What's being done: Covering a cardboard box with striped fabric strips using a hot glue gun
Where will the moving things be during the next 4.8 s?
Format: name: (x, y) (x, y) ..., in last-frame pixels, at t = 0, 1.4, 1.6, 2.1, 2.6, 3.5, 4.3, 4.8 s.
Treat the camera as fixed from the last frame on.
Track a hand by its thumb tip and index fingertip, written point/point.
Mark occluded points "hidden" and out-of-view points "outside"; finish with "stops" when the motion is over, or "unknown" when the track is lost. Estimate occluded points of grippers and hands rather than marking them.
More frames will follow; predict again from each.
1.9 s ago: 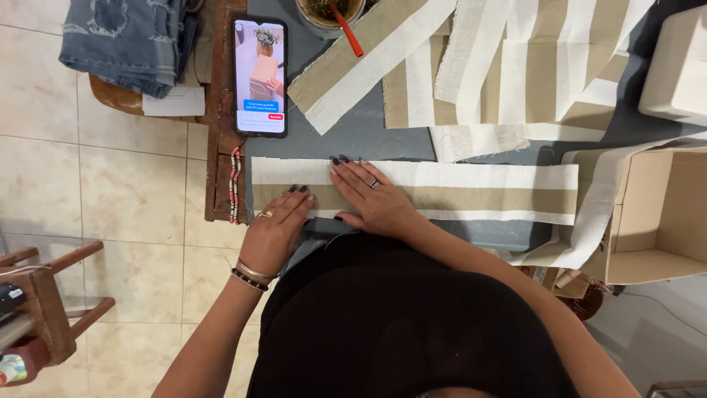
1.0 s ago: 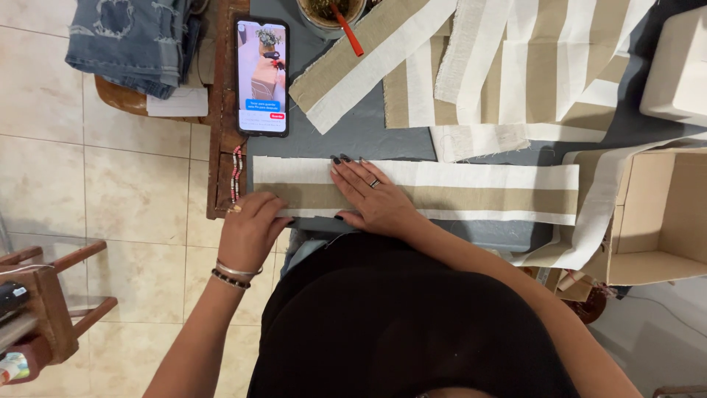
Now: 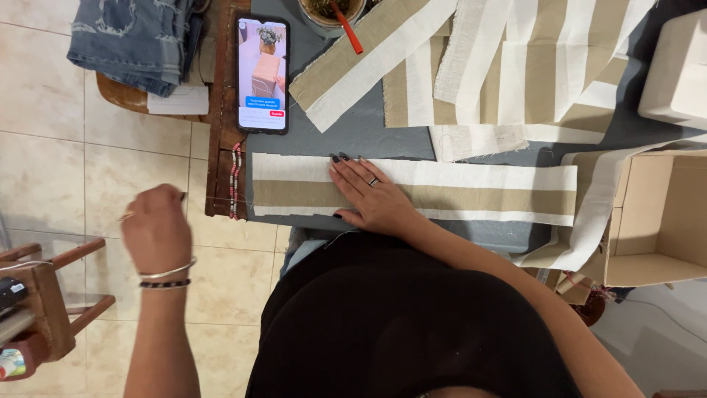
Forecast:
left hand: (169, 198)/(177, 195) (311, 230)/(303, 192) (268, 224)/(233, 197) (264, 191)/(255, 192) (214, 176)/(211, 180) (142, 164)/(139, 180) (255, 180)/(253, 189) (263, 188)/(255, 179)

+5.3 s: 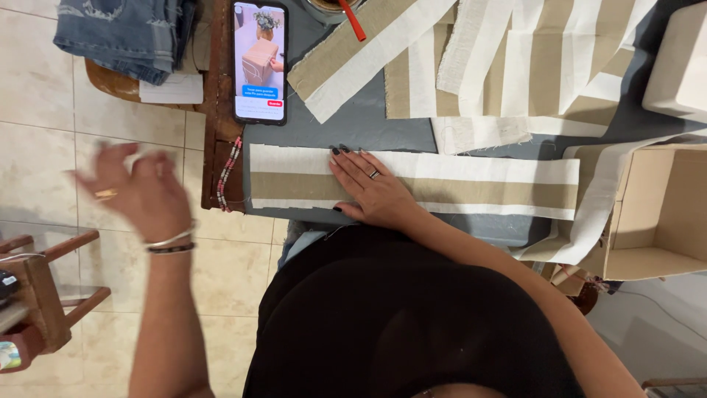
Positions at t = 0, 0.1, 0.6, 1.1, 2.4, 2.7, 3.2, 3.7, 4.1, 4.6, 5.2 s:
left hand: (189, 157)/(186, 168) (138, 152)/(145, 178) (265, 200)/(249, 181) (281, 193)/(268, 176) (286, 202)/(267, 162) (289, 202)/(274, 163) (288, 198)/(275, 158) (279, 201)/(266, 164) (285, 198)/(266, 182) (306, 195)/(278, 181) (300, 198)/(279, 184)
right hand: (333, 204)/(329, 164) (334, 203)/(329, 163) (332, 203)/(327, 164) (290, 186)/(279, 177) (299, 188)/(290, 174) (304, 174)/(300, 171) (307, 180)/(300, 169) (372, 96)/(358, 118) (315, 188)/(307, 186) (315, 198)/(311, 190) (430, 81)/(417, 105)

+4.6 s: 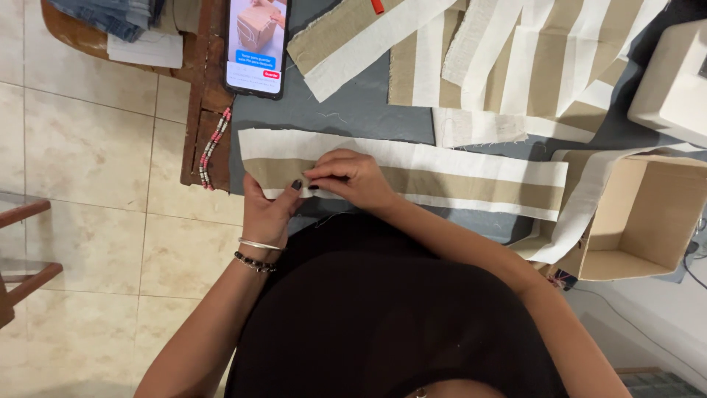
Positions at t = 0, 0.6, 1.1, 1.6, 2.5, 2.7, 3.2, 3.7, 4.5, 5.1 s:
beige and white striped fabric strip: (403, 171) (403, 171) (411, 172) (406, 172) (437, 175) (404, 171) (411, 164) (413, 161) (389, 163) (397, 162)
left hand: (299, 180)/(268, 163) (293, 183)/(270, 166) (304, 192)/(287, 170) (304, 183)/(285, 165) (342, 180)/(340, 191) (331, 181)/(329, 194) (351, 177)/(349, 193) (333, 173)/(349, 192) (324, 177)/(332, 182) (377, 183)/(380, 181)
right hand: (311, 184)/(307, 176) (442, 71)/(426, 95) (317, 185)/(312, 180) (407, 104)/(407, 86) (374, 160)/(371, 157) (485, 106)/(455, 120) (368, 192)/(366, 181) (362, 180)/(364, 179) (422, 184)/(423, 172) (400, 180)/(400, 176)

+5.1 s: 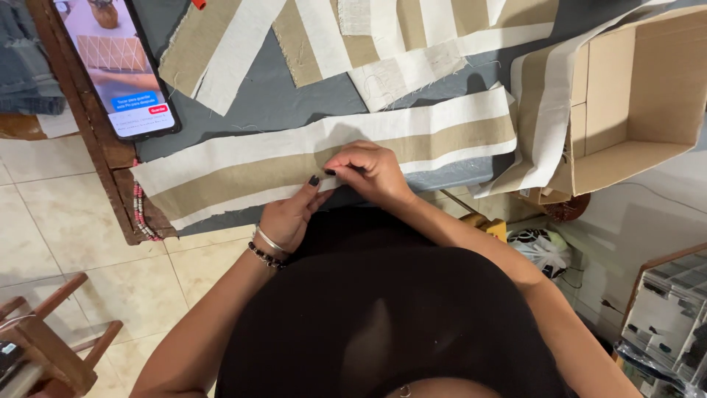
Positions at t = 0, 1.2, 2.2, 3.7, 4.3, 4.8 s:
beige and white striped fabric strip: (325, 148) (312, 148) (301, 157) (296, 163) (290, 170) (287, 166)
left hand: (314, 177)/(324, 169) (298, 176)/(299, 179) (290, 185)/(288, 176) (291, 189)/(290, 181) (292, 197)/(289, 202) (262, 199)/(254, 182)
right hand: (330, 169)/(328, 165) (319, 178)/(311, 163) (322, 176)/(314, 165) (309, 185)/(304, 170) (317, 179)/(319, 155) (326, 200)/(311, 176)

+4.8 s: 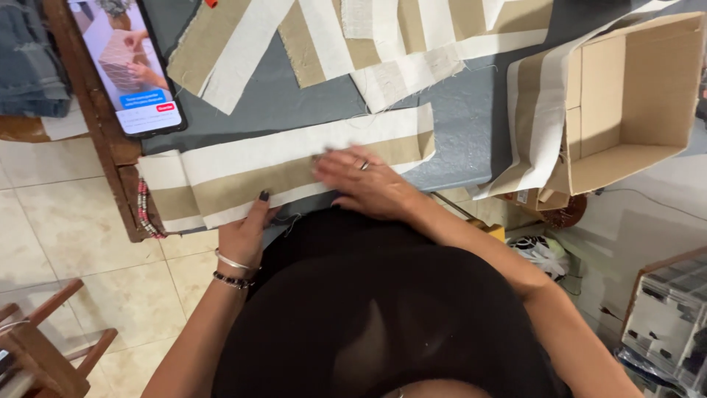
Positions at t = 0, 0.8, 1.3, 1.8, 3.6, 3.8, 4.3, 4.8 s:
beige and white striped fabric strip: (289, 166) (288, 169) (285, 170) (280, 174) (448, 172) (442, 147) (399, 127) (391, 136)
left hand: (264, 199)/(257, 182) (258, 198)/(252, 183) (261, 234)/(267, 223) (392, 188)/(404, 105) (179, 235)/(186, 226) (180, 227)/(182, 209) (226, 194)/(220, 185) (231, 199)/(221, 187)
right hand: (328, 198)/(313, 174) (407, 191)/(399, 162) (425, 155)/(435, 137) (422, 174)/(425, 161) (642, 131)/(636, 123) (560, 143)/(556, 129) (283, 222)/(259, 205) (271, 209)/(257, 199)

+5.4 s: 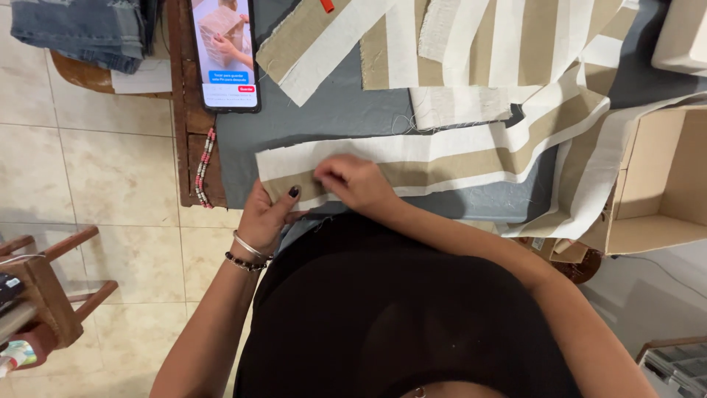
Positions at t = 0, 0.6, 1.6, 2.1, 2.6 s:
beige and white striped fabric strip: (447, 158) (445, 160) (417, 167) (440, 153) (459, 185)
left hand: (297, 188)/(284, 176) (292, 190)/(292, 179) (263, 196)/(247, 169) unknown
right hand: (320, 176)/(317, 171) (321, 186)/(317, 164) (338, 189)/(326, 161) (347, 173)/(358, 131) (692, 287)/outside

